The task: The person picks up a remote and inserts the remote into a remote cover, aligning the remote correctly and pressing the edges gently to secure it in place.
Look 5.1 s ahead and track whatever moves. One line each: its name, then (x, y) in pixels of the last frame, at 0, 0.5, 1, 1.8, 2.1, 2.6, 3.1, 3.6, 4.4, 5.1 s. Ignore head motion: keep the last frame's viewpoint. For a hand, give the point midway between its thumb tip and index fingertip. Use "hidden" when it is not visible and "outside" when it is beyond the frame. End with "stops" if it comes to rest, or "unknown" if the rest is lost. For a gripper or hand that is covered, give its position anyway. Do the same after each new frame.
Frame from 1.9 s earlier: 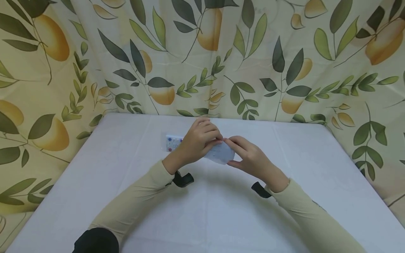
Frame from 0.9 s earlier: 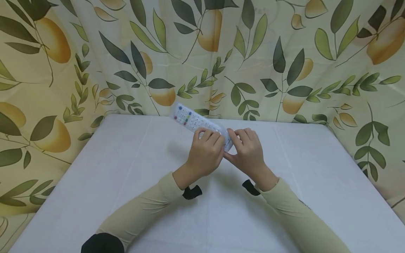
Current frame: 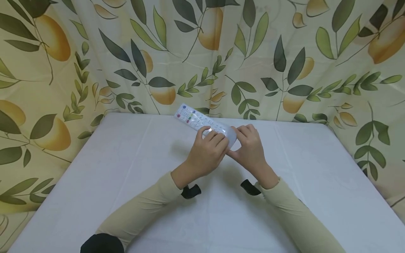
white remote control in clear cover: (205, 125) (213, 131) (211, 136) (218, 112) (212, 112) (214, 114) (211, 113) (207, 131) (198, 143) (197, 144)
left hand: (233, 144) (215, 128) (216, 132) (221, 131) (223, 132) (229, 137) (227, 135) (222, 126) (222, 133) (224, 136)
right hand: (233, 138) (242, 136) (246, 135) (245, 128) (240, 129) (240, 130) (237, 128) (235, 138) (232, 148) (230, 149)

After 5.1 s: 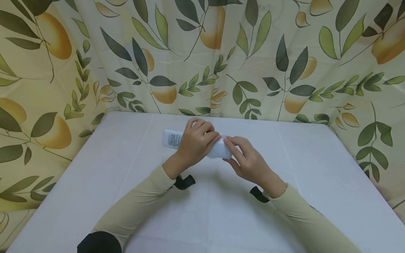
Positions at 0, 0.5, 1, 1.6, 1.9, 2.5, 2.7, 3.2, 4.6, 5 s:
white remote control in clear cover: (198, 143) (209, 136) (207, 132) (212, 135) (214, 134) (213, 135) (213, 135) (208, 140) (205, 148) (190, 146)
left hand: (225, 136) (219, 135) (215, 131) (221, 136) (221, 136) (220, 136) (220, 137) (216, 141) (213, 148) (201, 144)
right hand: (231, 149) (243, 142) (242, 139) (242, 145) (244, 145) (241, 145) (243, 145) (244, 149) (246, 155) (257, 143)

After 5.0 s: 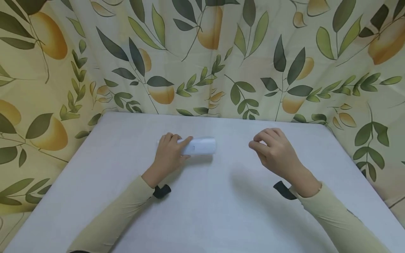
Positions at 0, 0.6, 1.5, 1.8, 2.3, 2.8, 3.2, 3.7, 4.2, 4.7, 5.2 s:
white remote control in clear cover: (187, 147) (200, 147) (204, 153) (204, 153) (203, 151) (203, 153) (201, 155) (202, 157) (202, 158) (204, 154) (206, 147)
left hand: (199, 145) (210, 148) (213, 154) (212, 153) (210, 152) (211, 153) (209, 155) (208, 157) (209, 158) (211, 154) (213, 146)
right hand: (255, 144) (243, 143) (240, 151) (242, 149) (243, 157) (242, 165) (241, 173) (243, 178) (243, 170) (241, 165) (236, 144)

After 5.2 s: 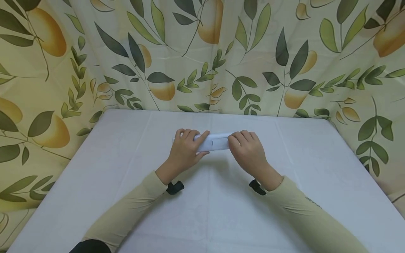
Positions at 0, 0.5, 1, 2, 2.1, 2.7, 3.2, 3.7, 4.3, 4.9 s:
white remote control in clear cover: (208, 143) (206, 141) (210, 142) (212, 142) (214, 140) (220, 134) (218, 135) (217, 132) (240, 127) (240, 131)
left hand: (215, 143) (214, 141) (218, 142) (217, 140) (214, 137) (199, 128) (196, 130) (203, 118) (231, 112) (239, 126)
right hand: (238, 140) (244, 138) (240, 142) (240, 142) (243, 140) (252, 137) (249, 135) (239, 146) (254, 139) (252, 139)

